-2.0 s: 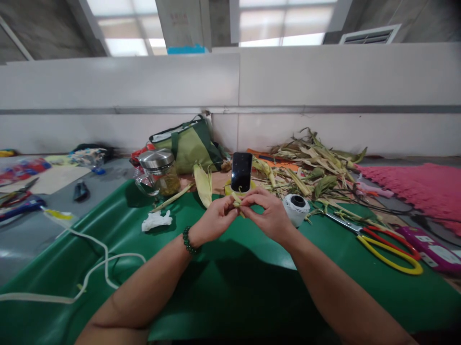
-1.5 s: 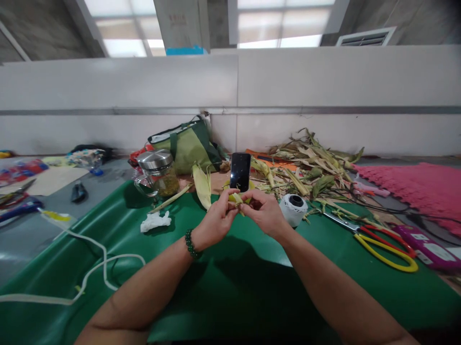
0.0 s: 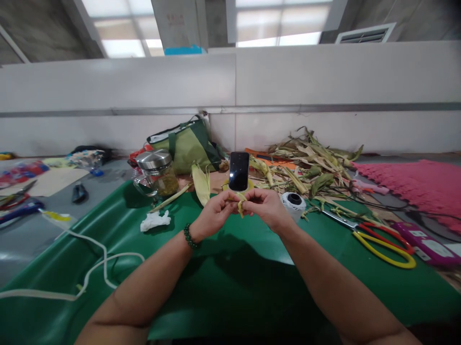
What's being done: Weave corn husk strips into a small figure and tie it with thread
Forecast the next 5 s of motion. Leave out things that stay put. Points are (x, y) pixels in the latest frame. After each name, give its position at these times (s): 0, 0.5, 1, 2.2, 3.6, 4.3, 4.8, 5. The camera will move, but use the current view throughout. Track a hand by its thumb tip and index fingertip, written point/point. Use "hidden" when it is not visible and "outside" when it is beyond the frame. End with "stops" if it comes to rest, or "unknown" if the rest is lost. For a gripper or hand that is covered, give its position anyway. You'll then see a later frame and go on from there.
small woven corn husk figure: (241, 201) (241, 201) (241, 202) (237, 195) (238, 200) (230, 190) (242, 200) (242, 199)
left hand: (243, 203)/(239, 203) (246, 202)/(243, 202) (245, 205)/(241, 208) (238, 198)/(232, 201) (241, 203)/(233, 198) (229, 193)/(222, 192) (244, 204)/(237, 199) (245, 207)/(239, 205)
right hand: (240, 205)/(243, 204) (241, 204)/(244, 203) (241, 207)/(244, 206) (243, 194)/(243, 199) (243, 198)/(244, 204) (248, 189)/(251, 197) (242, 193)/(241, 198) (251, 184)/(255, 195)

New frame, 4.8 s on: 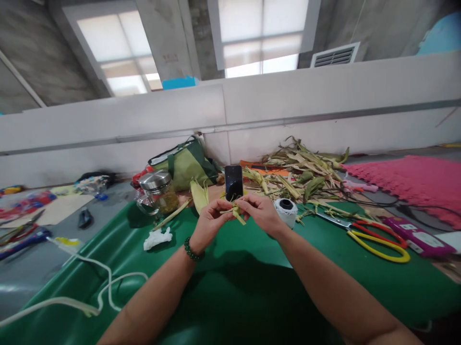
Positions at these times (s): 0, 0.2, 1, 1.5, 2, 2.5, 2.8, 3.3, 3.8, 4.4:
left hand: (237, 213)/(232, 209) (239, 216)/(234, 214) (232, 210)/(226, 210) (238, 216)/(237, 219) (235, 210)/(238, 213) (238, 217)/(239, 221) (242, 222)/(245, 224) (235, 209)/(224, 191) (230, 205)/(231, 197) (235, 207)/(240, 209)
right hand: (234, 203)/(235, 208) (242, 194)/(248, 204) (238, 202)/(245, 207) (233, 209)/(238, 215) (235, 206)/(240, 211) (235, 214)/(236, 210) (238, 203)/(248, 212) (238, 202)/(240, 204) (232, 211)/(229, 213) (234, 205)/(245, 212)

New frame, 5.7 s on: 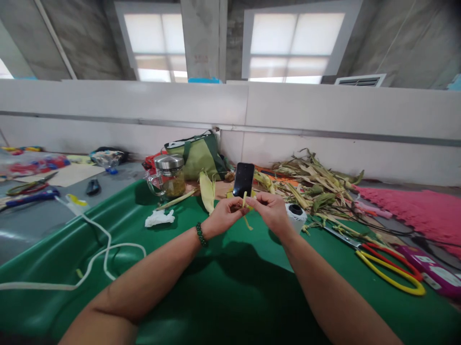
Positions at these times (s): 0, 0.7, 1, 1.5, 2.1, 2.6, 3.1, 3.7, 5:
small woven corn husk figure: (244, 206) (244, 220) (245, 205) (245, 204) (243, 205) (253, 202) (251, 203) (249, 202) (233, 201)
left hand: (252, 208)/(245, 214) (248, 219)/(253, 223) (250, 212)/(250, 193) (250, 208)/(247, 216) (248, 203)/(245, 206) (246, 201)/(247, 201) (244, 209)/(245, 210) (246, 205)/(242, 208) (241, 198)/(236, 211)
right hand: (246, 196)/(261, 210) (241, 206)/(246, 214) (252, 191)/(253, 198) (247, 196)/(252, 205) (242, 202)/(246, 206) (247, 194)/(249, 199) (241, 207)/(245, 206) (248, 196)/(248, 202) (240, 210)/(244, 219)

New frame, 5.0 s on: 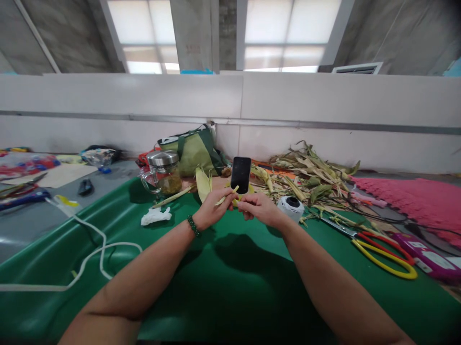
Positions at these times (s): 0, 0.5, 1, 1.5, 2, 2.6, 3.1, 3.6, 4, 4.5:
small woven corn husk figure: (230, 196) (230, 196) (225, 193) (229, 191) (233, 183) (236, 192) stops
left hand: (237, 193)/(233, 206) (237, 191)/(236, 201) (239, 192)/(234, 201) (239, 193)/(234, 199) (230, 183)/(236, 183) (241, 195)/(242, 185) (243, 194)/(242, 198) (243, 195)/(244, 195) (242, 195)/(243, 192) (238, 190)/(238, 194)
right hand: (236, 204)/(241, 214) (242, 204)/(247, 213) (236, 205)/(241, 216) (234, 203)/(239, 215) (236, 198)/(238, 209) (239, 190)/(241, 202) (240, 194)/(242, 207) (240, 191)/(241, 205) (247, 189)/(247, 197) (246, 187)/(248, 192)

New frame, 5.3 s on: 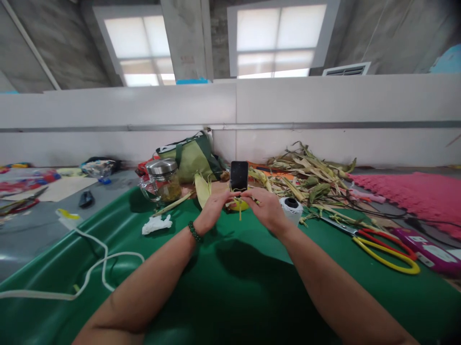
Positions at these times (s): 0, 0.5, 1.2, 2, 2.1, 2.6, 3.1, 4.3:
left hand: (231, 189)/(241, 197) (237, 199)/(237, 199) (239, 200)/(239, 195) (240, 198)/(241, 195) (241, 202)/(243, 195) (242, 201)/(243, 195) (237, 198)/(237, 192) (241, 201)/(242, 197)
right hand: (243, 196)/(239, 198) (237, 201)/(233, 200) (240, 199)/(235, 204) (234, 204)/(231, 206) (231, 207)/(230, 209) (237, 199)/(240, 204) (241, 195)/(240, 197) (243, 191)/(246, 191)

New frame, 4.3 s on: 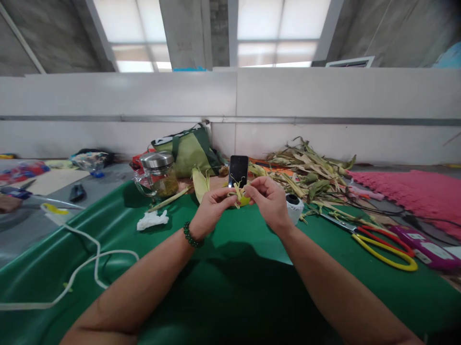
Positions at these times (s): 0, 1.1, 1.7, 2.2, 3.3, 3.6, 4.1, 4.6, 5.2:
left hand: (242, 197)/(242, 193) (243, 203)/(246, 195) (246, 203)/(234, 199) (248, 203)/(238, 195) (237, 190)/(235, 194) (238, 189)/(235, 194) (234, 188)/(231, 196) stops
right hand: (244, 186)/(247, 187) (238, 199)/(245, 196) (239, 196)/(243, 193) (241, 196)/(244, 195) (239, 192)/(237, 191) (237, 196)/(236, 198) (236, 198)/(237, 204) (234, 202)/(234, 202) (238, 198)/(236, 195)

